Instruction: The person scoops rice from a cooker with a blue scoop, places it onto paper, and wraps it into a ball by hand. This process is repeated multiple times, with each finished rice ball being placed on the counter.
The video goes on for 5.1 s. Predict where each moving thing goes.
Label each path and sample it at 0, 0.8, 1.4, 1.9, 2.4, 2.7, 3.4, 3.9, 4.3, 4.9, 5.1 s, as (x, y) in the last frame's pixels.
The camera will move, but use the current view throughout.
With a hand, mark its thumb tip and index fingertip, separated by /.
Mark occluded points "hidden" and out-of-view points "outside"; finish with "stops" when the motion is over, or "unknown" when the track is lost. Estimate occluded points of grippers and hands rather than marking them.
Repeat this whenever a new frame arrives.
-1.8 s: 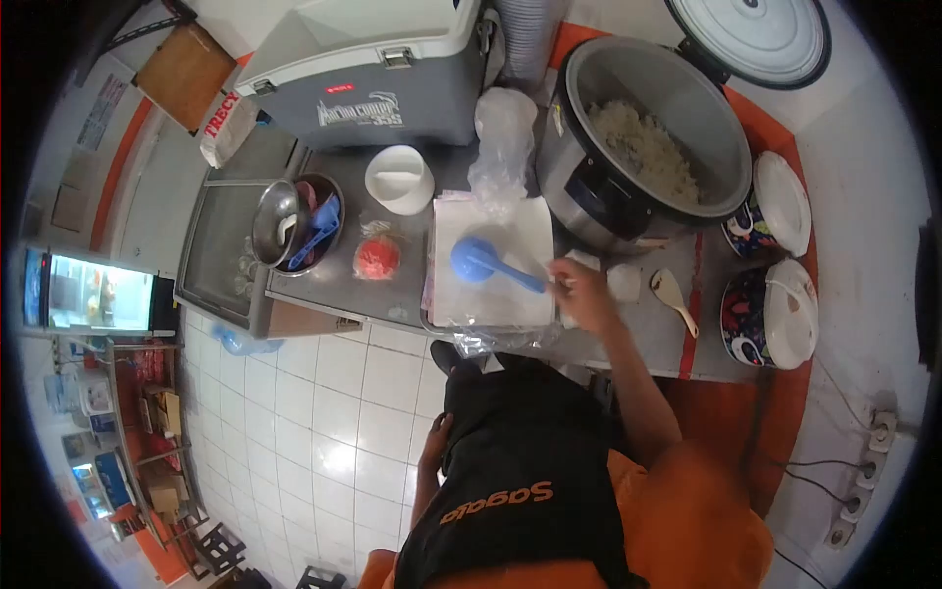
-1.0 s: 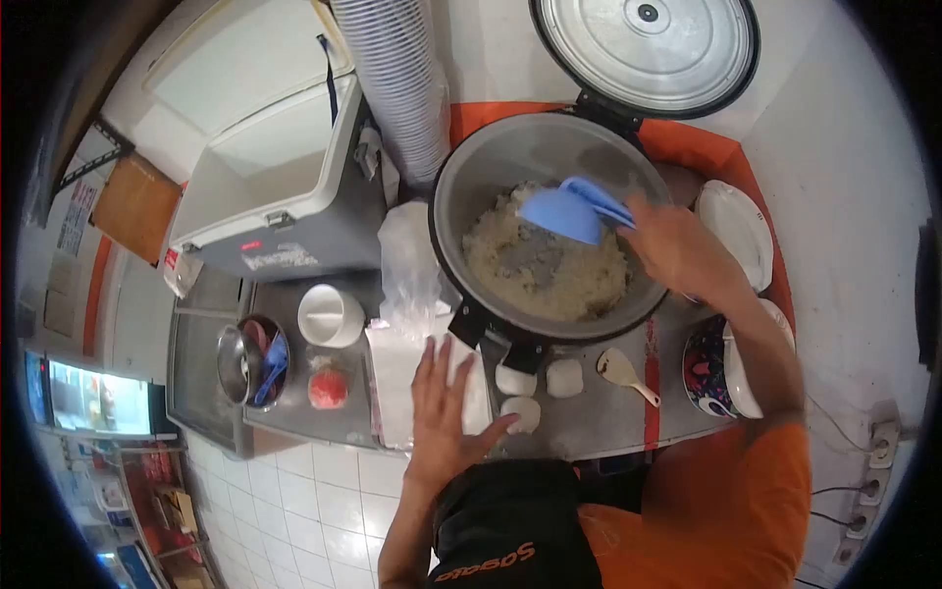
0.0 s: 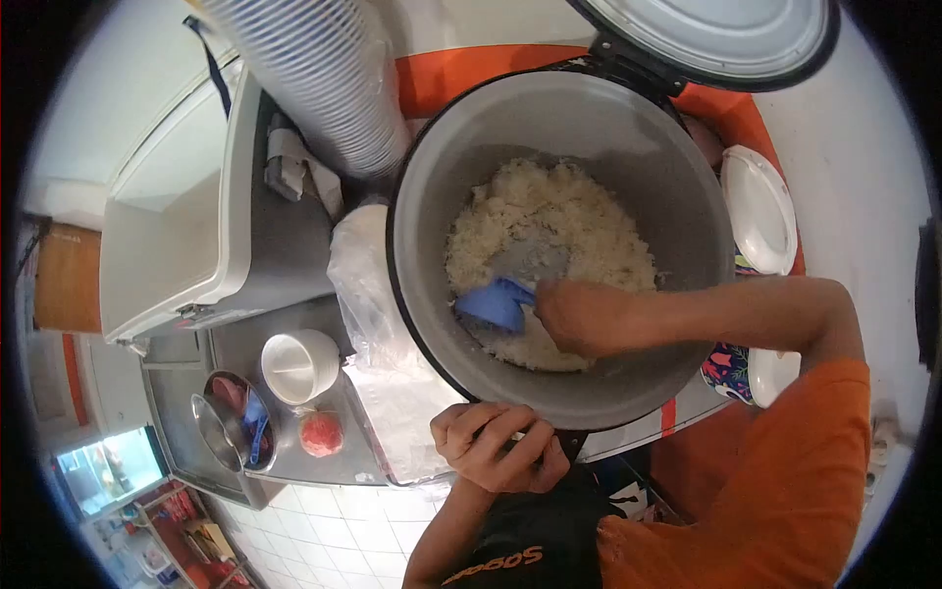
blue plastic scoop: (496, 305) (557, 280) (427, 429) (418, 419) (614, 406) (623, 384) stops
white wrapping paper: (405, 412) (405, 412) (405, 412) (405, 412) (427, 427) (429, 439) (415, 441) (425, 438) (420, 429) (420, 443) (425, 441)
portion of white rice: hidden (525, 304) hidden hidden (423, 442) (423, 442) (415, 447) hidden hidden hidden hidden
left hand: (542, 442)/(546, 429) (537, 439)/(540, 429) (448, 471)/(388, 449) (449, 470)/(387, 449) (454, 485)/(438, 465) (441, 498)/(445, 482) (412, 483)/(399, 470) (438, 472)/(431, 450) (430, 462)/(422, 444) (402, 465)/(401, 461) (404, 464)/(407, 456)
right hand: (565, 329)/(564, 316) (604, 326)/(623, 359) (455, 451)/(463, 437) (427, 440)/(459, 431) (622, 429)/(628, 427) (630, 409)/(646, 397) (450, 454)/(451, 442) (472, 437)/(481, 421) (446, 402)/(452, 386) (469, 441)/(451, 431) (473, 448)/(461, 441)

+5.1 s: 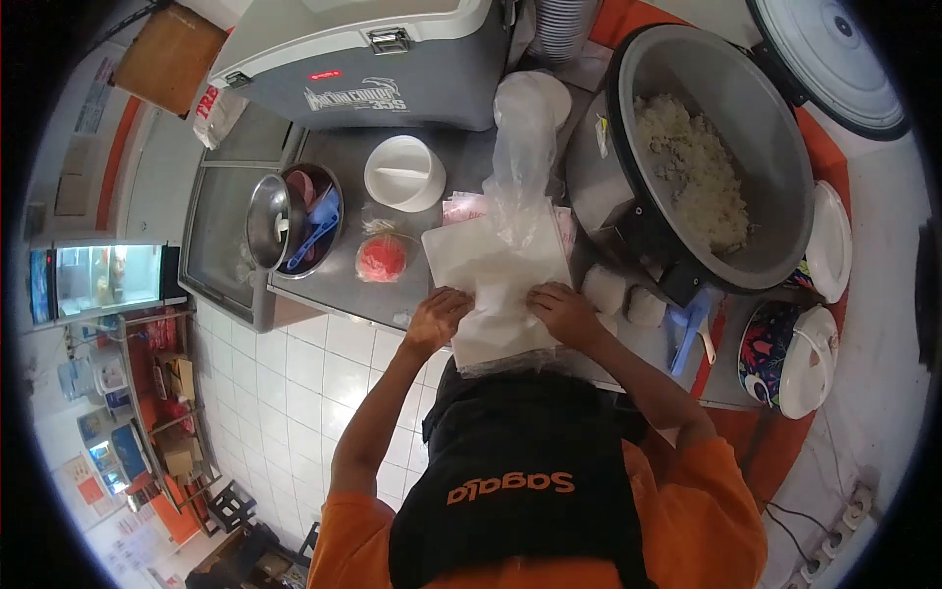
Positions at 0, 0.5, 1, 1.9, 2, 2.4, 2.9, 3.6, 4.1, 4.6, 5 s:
blue plastic scoop: (689, 320) (689, 320) (689, 320) (791, 352) (839, 366) (730, 152) (668, 179) (667, 155) (655, 172) (793, 285) (697, 351)
white wrapping paper: (497, 294) (497, 275) (565, 353) (633, 349) stops
portion of white rice: hidden hidden hidden hidden hidden hidden hidden (655, 156) (642, 176) (772, 294) (660, 363)
left hand: (460, 315)/(468, 306) (463, 283)/(467, 272) (568, 330)/(573, 327) (620, 338)/(615, 295) (609, 324)/(594, 274) (681, 244)/(672, 246) (659, 255)/(647, 252) (644, 288)/(632, 283) (647, 247)/(654, 252) (565, 281)/(547, 274) (493, 314)/(483, 272)
right hand: (542, 318)/(535, 306) (527, 280)/(528, 274) (590, 363)/(607, 339) (767, 367)/(761, 364) (798, 371)/(795, 370) (770, 170)/(777, 178) (708, 223)/(703, 208) (706, 189)/(709, 188) (702, 217)/(707, 219) (815, 326)/(799, 316) (721, 391)/(694, 399)

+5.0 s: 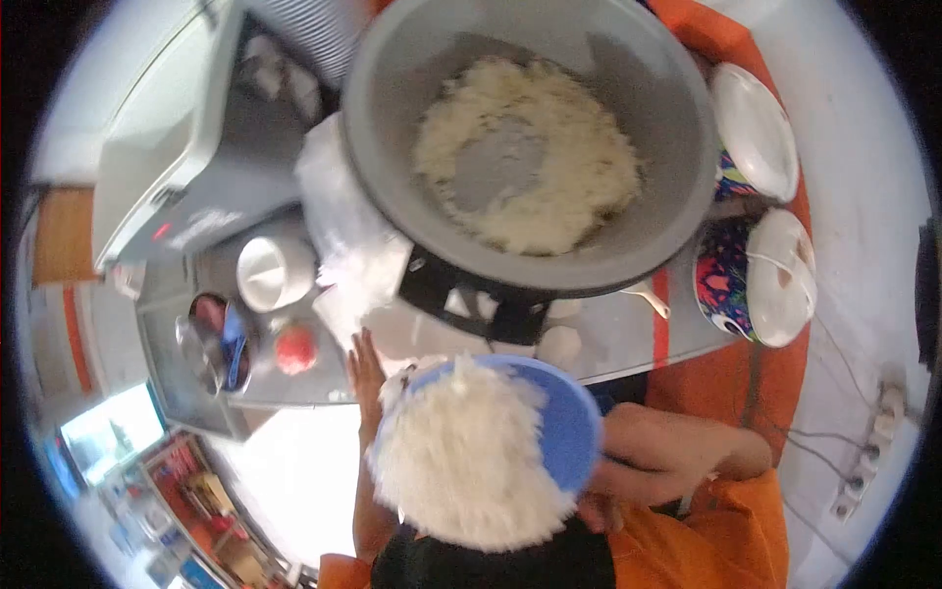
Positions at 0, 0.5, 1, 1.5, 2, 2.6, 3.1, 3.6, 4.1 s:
blue plastic scoop: (523, 427) (389, 344) (418, 337) (627, 295) (629, 280) stops
white wrapping paper: (386, 327) (386, 327) (386, 327) (390, 337) (378, 353) (376, 345) (377, 338) (383, 340) (393, 330)
portion of white rice: (468, 456) (411, 367) (391, 332) (391, 332) (391, 332) (396, 332) (395, 329) hidden hidden
left hand: (400, 368)/(370, 336) (412, 381)/(337, 350) (413, 385)/(346, 355) (421, 404)/(420, 387) (391, 397)/(372, 369) (381, 388)/(353, 351) (378, 378)/(352, 343) (342, 346)/(331, 328) (389, 362)/(387, 333)
right hand: (564, 474)/(547, 472) (406, 363)/(424, 339) (430, 362)/(457, 351) (625, 318)/(630, 315) (430, 384)/(418, 365) (417, 369)/(417, 359) (406, 367)/(403, 351) (407, 311)/(420, 297) (436, 332)/(433, 317)

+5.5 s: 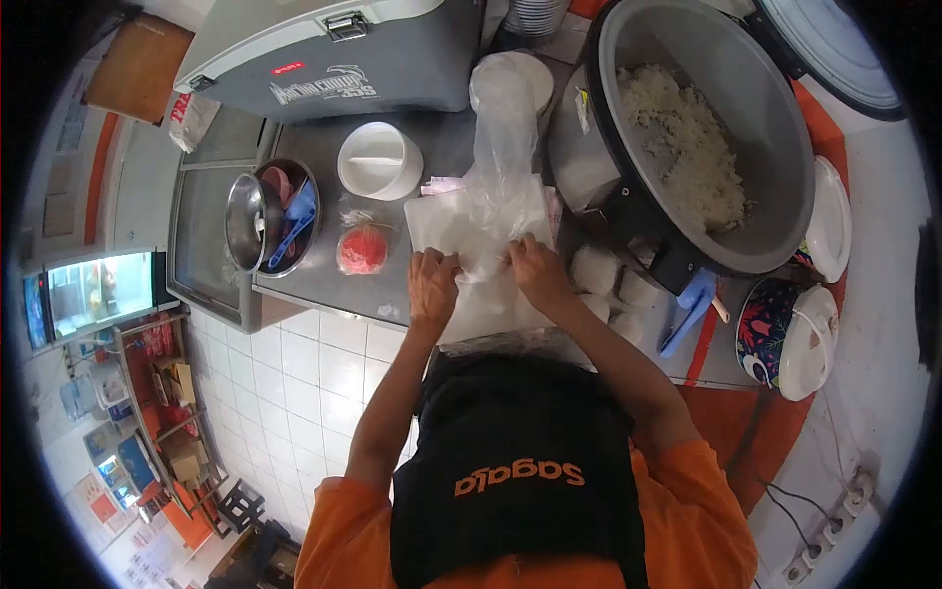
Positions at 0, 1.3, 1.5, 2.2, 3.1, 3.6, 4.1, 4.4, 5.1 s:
blue plastic scoop: (693, 299) (693, 299) (693, 299) (877, 275) (646, 146) (790, 225) (780, 363) (590, 343) (477, 269)
white wrapping paper: (481, 256) (667, 329) (659, 315) stops
portion of white rice: hidden hidden hidden hidden (610, 165) (733, 274) (729, 463) (563, 357) (506, 295)
left hand: (451, 267)/(455, 256) (630, 355)/(632, 299) (606, 306)/(599, 287) (693, 246)/(696, 234) (685, 251)/(686, 231) (677, 248)/(686, 227) (676, 241)/(687, 226) (459, 267)/(446, 252) (477, 323)/(418, 263)
right hand: (516, 257)/(514, 246) (682, 316)/(682, 319) (669, 301)/(677, 302) (853, 299)/(847, 291) (687, 208)/(691, 208) (819, 306)/(788, 281) (799, 411)/(779, 398) (634, 382)/(619, 398) (476, 292)/(510, 273)

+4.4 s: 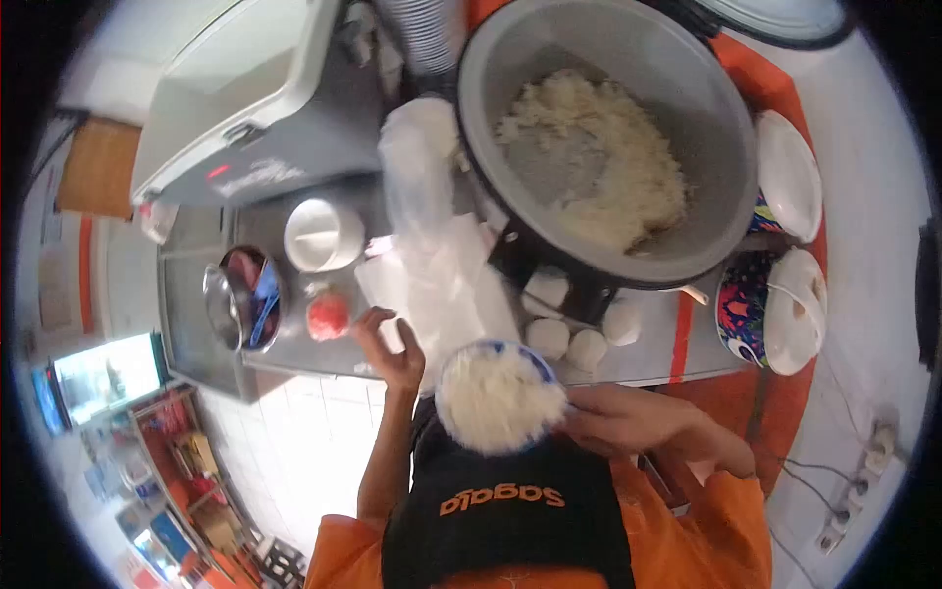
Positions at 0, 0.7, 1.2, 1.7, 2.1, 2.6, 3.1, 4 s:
blue plastic scoop: (500, 392) (422, 322) (528, 338) (675, 306) (662, 329) (662, 329) hidden hidden
white wrapping paper: (442, 306) (442, 306) (443, 307) (440, 309) (435, 322) (430, 305) (429, 295) (468, 301)
portion of white rice: (497, 399) (455, 340) (438, 316) (438, 316) (438, 316) (432, 312) hidden hidden
left hand: (403, 324)/(386, 314) (441, 367)/(374, 322) (447, 383)/(419, 348) (431, 389)/(435, 366) (417, 380)/(414, 360) (410, 357)/(400, 339) (413, 346)/(408, 333) (453, 357)/(440, 334)
right hand: (557, 419)/(554, 433) (430, 340)/(461, 315) (541, 347)/(563, 335) (677, 318)/(690, 320) (477, 374)/(470, 351) (461, 331)/(462, 325) (457, 322)/(457, 310) (478, 301)/(486, 275)

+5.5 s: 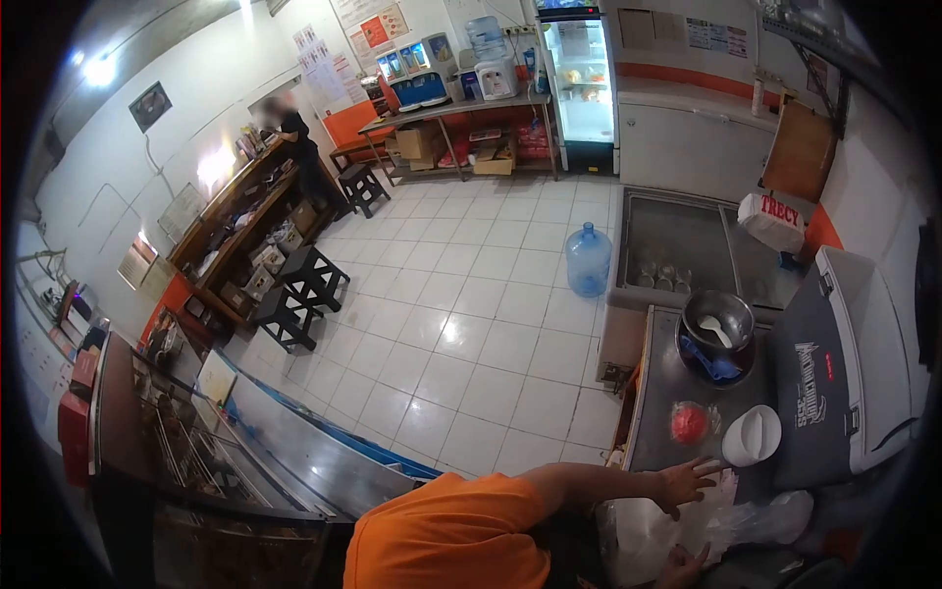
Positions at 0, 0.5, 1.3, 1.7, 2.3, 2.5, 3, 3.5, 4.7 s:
white wrapping paper: (670, 530) (669, 529) (673, 523) (673, 524) (682, 534) (663, 563) outside outside hidden
left hand: (676, 519)/(698, 501) (665, 516)/(667, 509) (663, 503)/(665, 500) (669, 506)/(666, 504) (690, 548)/(693, 537) (665, 579)/(682, 574) outside/(661, 579) outside outside
right hand: (677, 548)/(702, 544) (663, 545)/(669, 544) (670, 545)/(672, 542) (675, 540)/(674, 537) (687, 553)/(691, 551) (673, 575)/(682, 569) outside outside unknown

